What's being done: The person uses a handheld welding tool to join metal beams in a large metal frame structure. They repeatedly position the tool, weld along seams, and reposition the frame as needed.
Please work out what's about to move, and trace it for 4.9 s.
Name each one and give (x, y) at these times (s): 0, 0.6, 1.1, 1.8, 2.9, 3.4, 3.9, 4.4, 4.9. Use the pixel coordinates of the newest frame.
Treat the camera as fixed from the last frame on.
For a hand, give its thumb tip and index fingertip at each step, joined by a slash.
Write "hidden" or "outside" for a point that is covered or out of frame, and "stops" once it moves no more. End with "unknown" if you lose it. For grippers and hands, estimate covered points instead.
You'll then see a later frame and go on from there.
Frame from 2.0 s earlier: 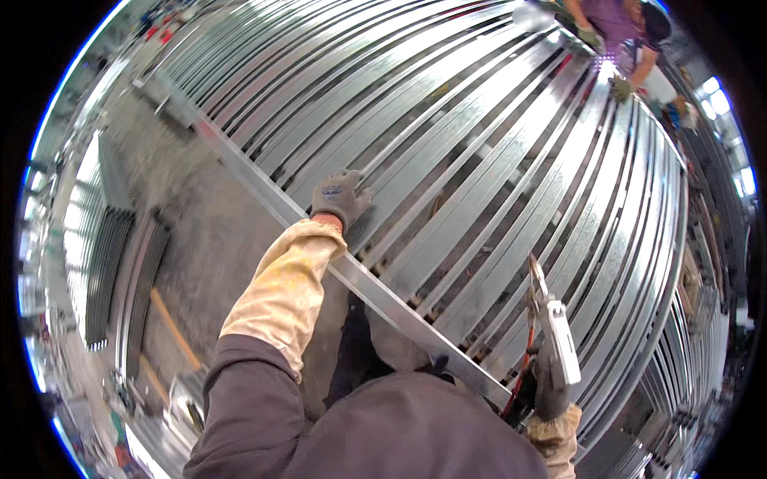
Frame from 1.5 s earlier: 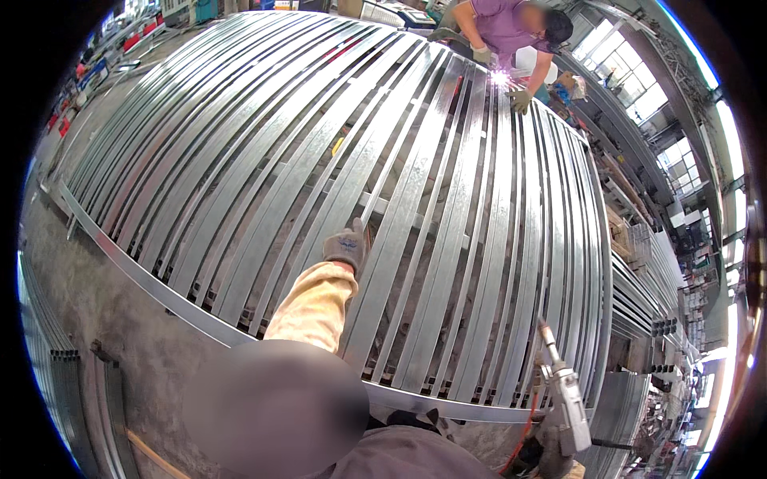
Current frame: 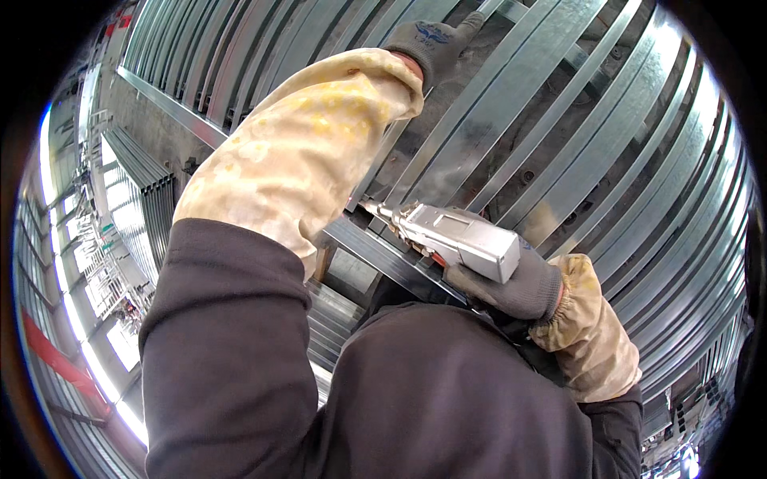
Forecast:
silver handheld welding gun: (455, 238) (442, 229) (430, 226) (432, 229) (435, 226) (436, 227) (439, 230) (441, 234) (443, 237)
right hand: (448, 279)/(439, 235) (435, 268)/(425, 226) (423, 262)/(418, 229) (423, 262)/(417, 229) (428, 260)/(426, 227) (428, 261)/(424, 229) (432, 266)/(427, 232) (432, 271)/(424, 234) (435, 272)/(427, 236)

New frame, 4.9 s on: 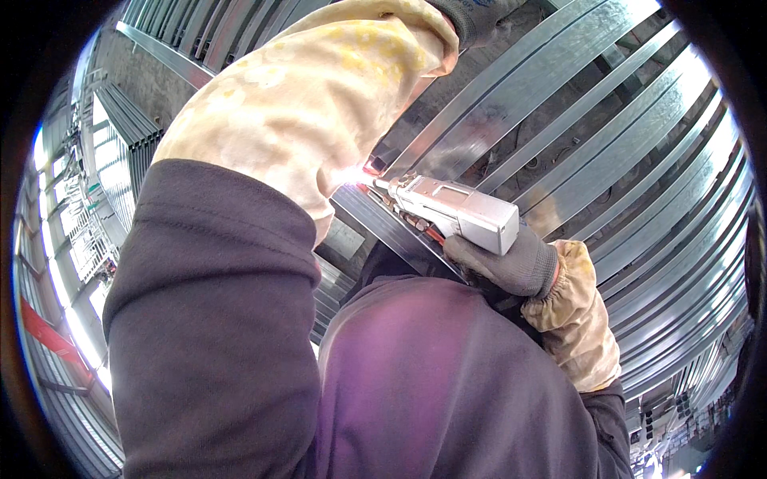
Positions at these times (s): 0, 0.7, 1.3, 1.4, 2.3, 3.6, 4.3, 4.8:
silver handheld welding gun: (457, 211) (488, 225) (478, 247) (438, 233) (368, 117) (362, 111) stops
left hand: (506, 25)/(525, 1) (479, 22)/outside (344, 33)/(335, 8) (348, 35)/(338, 9) (358, 40)/(339, 34) stops
right hand: (446, 248)/(438, 208) (478, 271)/(475, 215) (450, 325)/(471, 223) (409, 312)/(434, 209) (356, 155)/(361, 137) (348, 148)/(356, 126) (343, 144)/(358, 131) (342, 143)/(357, 128)

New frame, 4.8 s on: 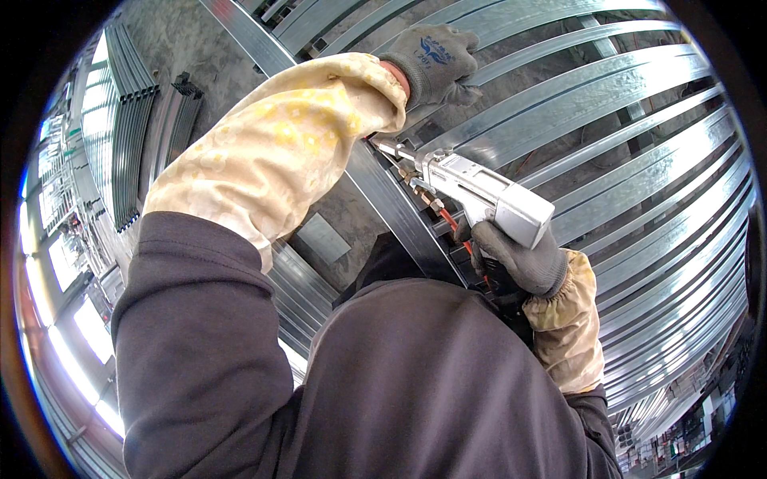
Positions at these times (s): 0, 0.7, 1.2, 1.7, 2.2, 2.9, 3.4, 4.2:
silver handheld welding gun: (485, 194) (484, 191) (484, 190) (485, 192) (484, 194) (486, 198) (488, 203) (492, 208)

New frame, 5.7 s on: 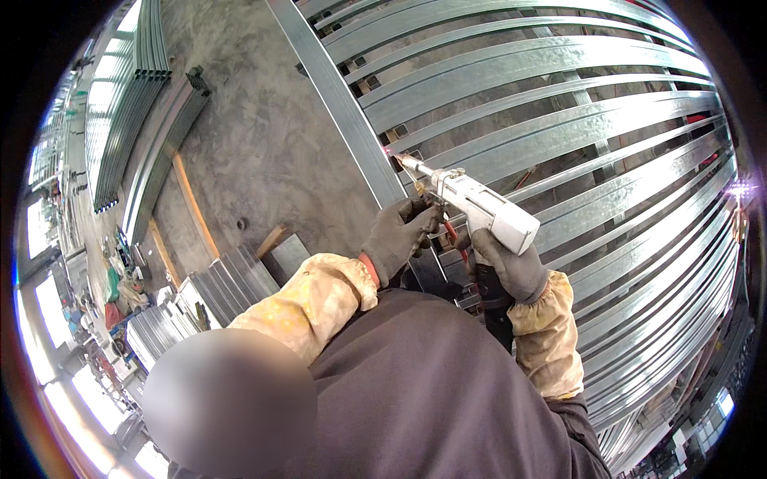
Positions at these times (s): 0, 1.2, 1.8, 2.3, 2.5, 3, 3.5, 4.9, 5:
silver handheld welding gun: (484, 208) (481, 209) (482, 211) (483, 214) (483, 214) (484, 216) (482, 219) (469, 223) (470, 223)
right hand: (474, 235)/(467, 218) (466, 233)/(460, 223) (467, 235)/(461, 223) (466, 243)/(462, 223) (465, 244)/(462, 224) (467, 247)/(465, 223) (471, 245)/(466, 223) (455, 250)/(452, 207) (456, 249)/(451, 207)

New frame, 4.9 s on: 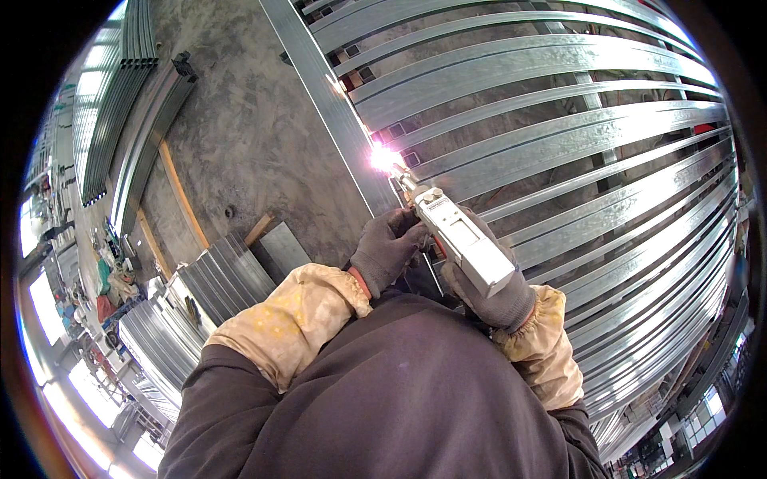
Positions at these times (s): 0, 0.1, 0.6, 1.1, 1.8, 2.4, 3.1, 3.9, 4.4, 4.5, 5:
right hand: (447, 268)/(445, 223) (447, 267)/(444, 223) (454, 270)/(465, 211) (444, 267)/(453, 211) (443, 261)/(451, 204) (445, 262)/(445, 207) (448, 262)/(458, 203) (451, 265)/(459, 206) stops

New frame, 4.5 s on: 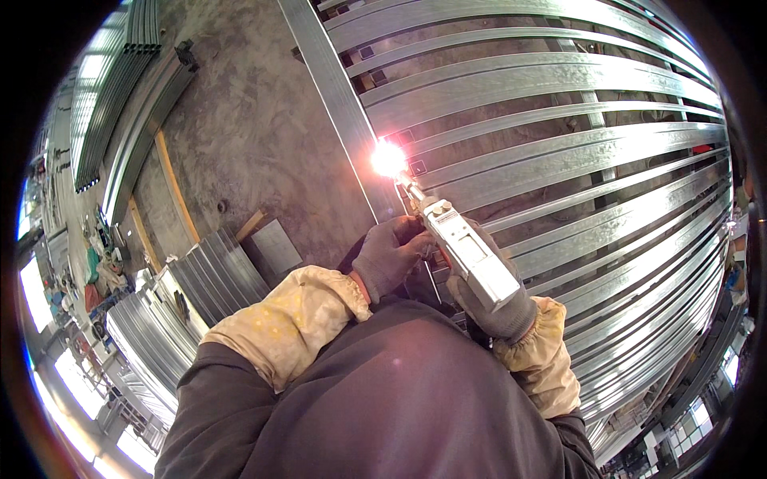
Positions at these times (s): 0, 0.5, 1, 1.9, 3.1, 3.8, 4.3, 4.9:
silver handheld welding gun: (470, 249) (471, 248) (479, 252) (557, 385) (314, 294) (331, 71) (358, 59) (368, 59)
left hand: (433, 236)/(435, 232) (433, 235)/(434, 234) (437, 236)/(438, 231) (431, 278)/(436, 275) (174, 154)/(252, 131) (258, 10)/(287, 15) (283, 2)/(302, 13) (291, 5)/(306, 16)
right hand: (452, 280)/(465, 223) (455, 278)/(465, 224) (464, 281)/(461, 244) (527, 390)/(544, 368) (325, 309)/(349, 234) (321, 18)/(339, 41) (351, 14)/(364, 44) (362, 20)/(367, 50)

